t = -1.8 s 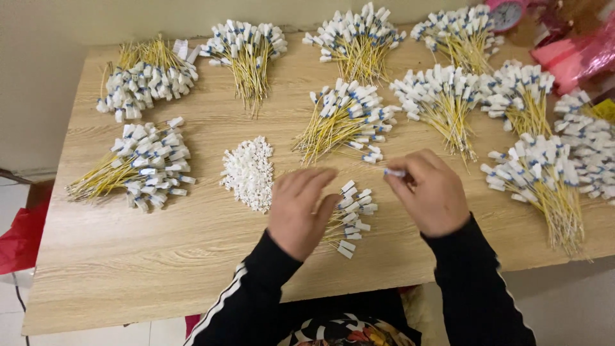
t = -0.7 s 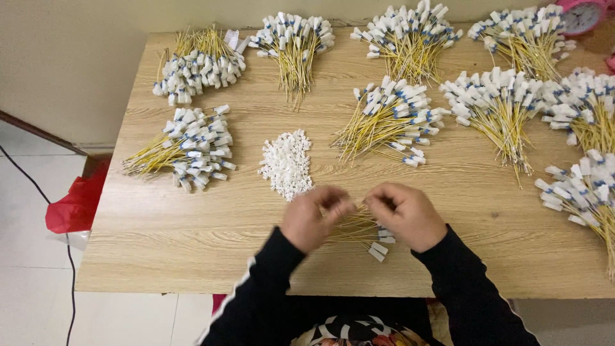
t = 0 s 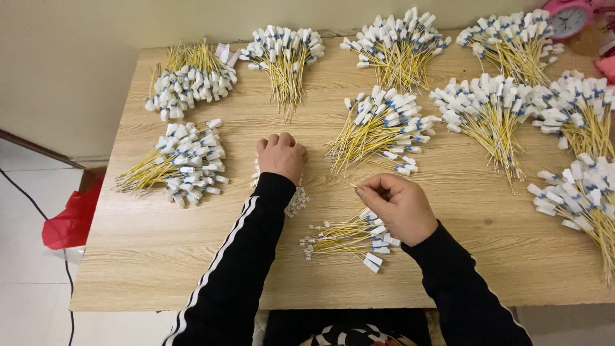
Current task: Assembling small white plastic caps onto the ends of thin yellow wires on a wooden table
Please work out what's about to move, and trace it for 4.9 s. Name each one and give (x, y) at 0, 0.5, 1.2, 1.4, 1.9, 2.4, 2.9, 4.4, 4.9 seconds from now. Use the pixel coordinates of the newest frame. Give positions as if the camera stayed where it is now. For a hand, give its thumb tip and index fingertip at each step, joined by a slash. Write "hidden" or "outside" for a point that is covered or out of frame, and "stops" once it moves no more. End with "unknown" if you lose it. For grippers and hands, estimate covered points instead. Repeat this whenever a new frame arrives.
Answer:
yellow wire pair with white and blue connector: (370, 190) (383, 199) (377, 212) (376, 214) (373, 215) (370, 215) (370, 213) hidden hidden
yellow wire pair with white and blue connector: hidden hidden hidden hidden hidden hidden (380, 173) (384, 164) (413, 188)
small white plastic cap: hidden (339, 178) (344, 204) (343, 205) (345, 204) (343, 201) (335, 201) hidden hidden
left hand: (306, 156)/(302, 154) (334, 182)/(337, 172) (338, 204)/(346, 195) (337, 205)/(345, 195) (340, 204)/(348, 196) (336, 202)/(344, 193) (328, 201)/(336, 193) (318, 220)/(322, 215) (402, 201)/(399, 171)
right hand: (361, 191)/(359, 189) (364, 196)/(364, 191) (360, 206)/(361, 209) (359, 207)/(360, 212) (355, 207)/(356, 213) (354, 215)/(347, 206) (351, 206)/(355, 210) (395, 173)/(397, 167) (423, 197)/(419, 187)

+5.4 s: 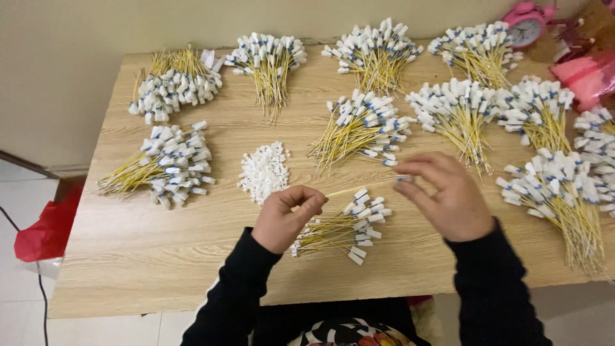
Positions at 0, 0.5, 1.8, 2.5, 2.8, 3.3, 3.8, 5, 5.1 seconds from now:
yellow wire pair with white and blue connector: (365, 186) (341, 208) (360, 194) (360, 201) (360, 202) (356, 204) (353, 199) (365, 200) (351, 204)
left hand: (323, 199)/(325, 200) (333, 216)/(335, 214) (325, 190)/(327, 182) (322, 192)/(328, 186) (322, 193)/(328, 187) (322, 195)/(329, 190) (325, 189)/(331, 186) (329, 201)/(332, 195) (325, 203)/(326, 198)
right hand: (397, 186)/(395, 169) (340, 205)/(336, 205) (341, 193)/(342, 190) (341, 195)/(343, 199) (339, 194)/(341, 200) (337, 197)/(338, 203) (337, 192)/(331, 192) (335, 204)/(341, 206) (338, 204)/(339, 200)

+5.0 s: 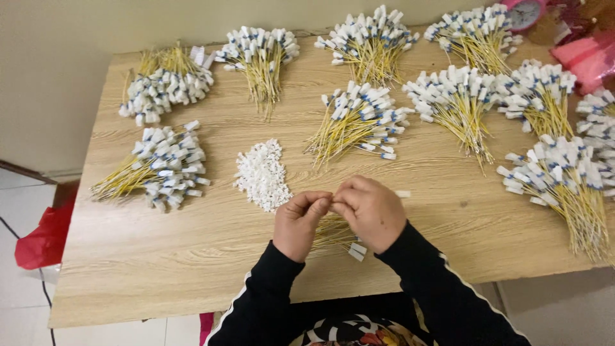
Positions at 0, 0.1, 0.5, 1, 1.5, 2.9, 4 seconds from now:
yellow wire pair with white and blue connector: (363, 197) (349, 201) hidden hidden hidden hidden hidden
yellow wire pair with white and blue connector: hidden (368, 150) (371, 149) (394, 145) (367, 178) (352, 175) (350, 189)
left hand: (326, 200)/(329, 194) (322, 201)/(324, 197) (311, 212)/(313, 203) (352, 191)/(351, 171) (355, 184)/(355, 181) (282, 147)/(279, 146) (315, 186)/(320, 177)
right hand: (332, 203)/(338, 205) (335, 202)/(337, 198) (383, 164)/(387, 151) (412, 154)/(415, 144) (387, 181)/(384, 164) (338, 177)/(339, 176) (331, 188)/(333, 187)

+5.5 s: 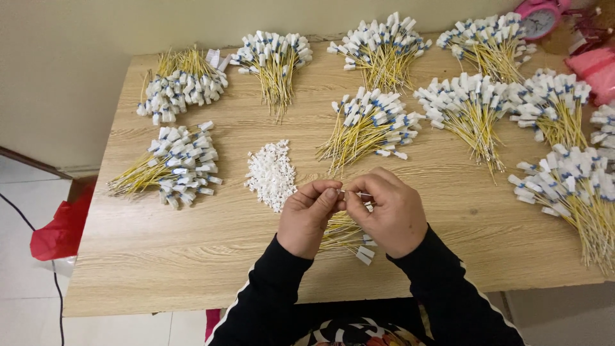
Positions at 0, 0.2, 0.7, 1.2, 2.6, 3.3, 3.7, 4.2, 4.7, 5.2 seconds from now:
yellow wire pair with white and blue connector: (364, 196) (365, 194) (380, 185) (358, 188) (345, 190) (363, 192) (360, 196) hidden hidden hidden
yellow wire pair with white and blue connector: hidden hidden hidden hidden hidden hidden hidden (384, 147) (384, 147) (390, 130)
small white plastic cap: (339, 190) (340, 189) (332, 180) (330, 184) (328, 183) (335, 187) hidden hidden hidden hidden
left hand: (335, 190)/(339, 184) (335, 189)/(339, 183) (327, 180)/(330, 173) (325, 185)/(330, 178) (323, 182)/(329, 176) (328, 186)/(332, 180) (333, 190)/(338, 182) (329, 206)/(332, 203) (341, 202)/(340, 190) (330, 188)/(329, 183)
right hand: (347, 192)/(349, 194) (347, 190)/(349, 193) (368, 184)/(367, 182) (340, 185)/(340, 184) (338, 190)/(329, 188) (346, 184)/(345, 184) (343, 185)/(344, 191) (375, 171)/(379, 171) (398, 160)/(402, 151) (409, 140)/(413, 133)

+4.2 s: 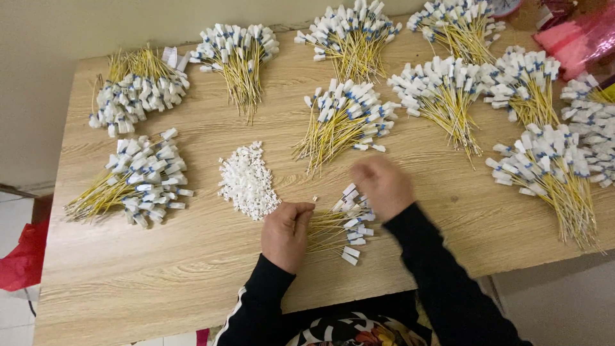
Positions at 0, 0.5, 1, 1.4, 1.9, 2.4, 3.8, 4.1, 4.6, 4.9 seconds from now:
yellow wire pair with white and blue connector: (360, 143) (361, 142) (364, 129) (336, 184) (343, 187) (334, 189) (350, 197) (353, 195) (345, 203) (345, 204)
left hand: (309, 210)/(312, 207) (322, 203)/(320, 191) (309, 189)/(308, 185) (335, 183)/(337, 178) (310, 196)/(313, 200) (306, 189)/(305, 184) (321, 198)/(322, 195) (311, 194)/(313, 184) (311, 200)/(313, 188) (312, 202)/(314, 191)
right hand: (354, 169)/(358, 168) (376, 153)/(380, 143) (384, 137)/(388, 130) (354, 187)/(356, 168) (374, 180)/(369, 164) (330, 189)/(329, 192) (332, 194)/(329, 195) (336, 193)/(336, 191) (326, 200)/(326, 203) (330, 200)/(329, 206)

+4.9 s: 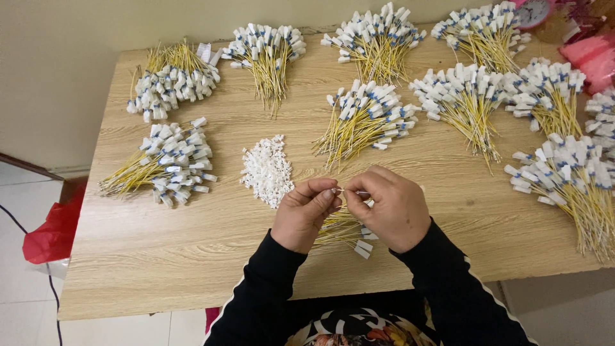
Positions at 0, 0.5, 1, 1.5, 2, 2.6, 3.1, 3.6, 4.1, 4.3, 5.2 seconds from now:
yellow wire pair with white and blue connector: hidden hidden hidden hidden hidden hidden hidden hidden (358, 136) (354, 144) (354, 181)
left hand: (330, 193)/(333, 183) (327, 191)/(332, 181) (330, 190)/(333, 181) (333, 191)/(335, 183) (339, 193)/(340, 184) (316, 205)/(318, 201) (332, 142)/(325, 130) (339, 109)/(333, 117) (349, 141)/(348, 137) (348, 153)/(352, 141) (335, 183)/(338, 182)
right hand: (349, 189)/(349, 194) (341, 193)/(336, 190) (346, 188)/(348, 188) (350, 186)/(350, 190) (350, 187)/(351, 192) (385, 150)/(383, 142) (395, 132)/(396, 119) (390, 136)/(391, 124) (384, 118)/(380, 112) (377, 138)/(376, 129) (348, 185)/(343, 173)

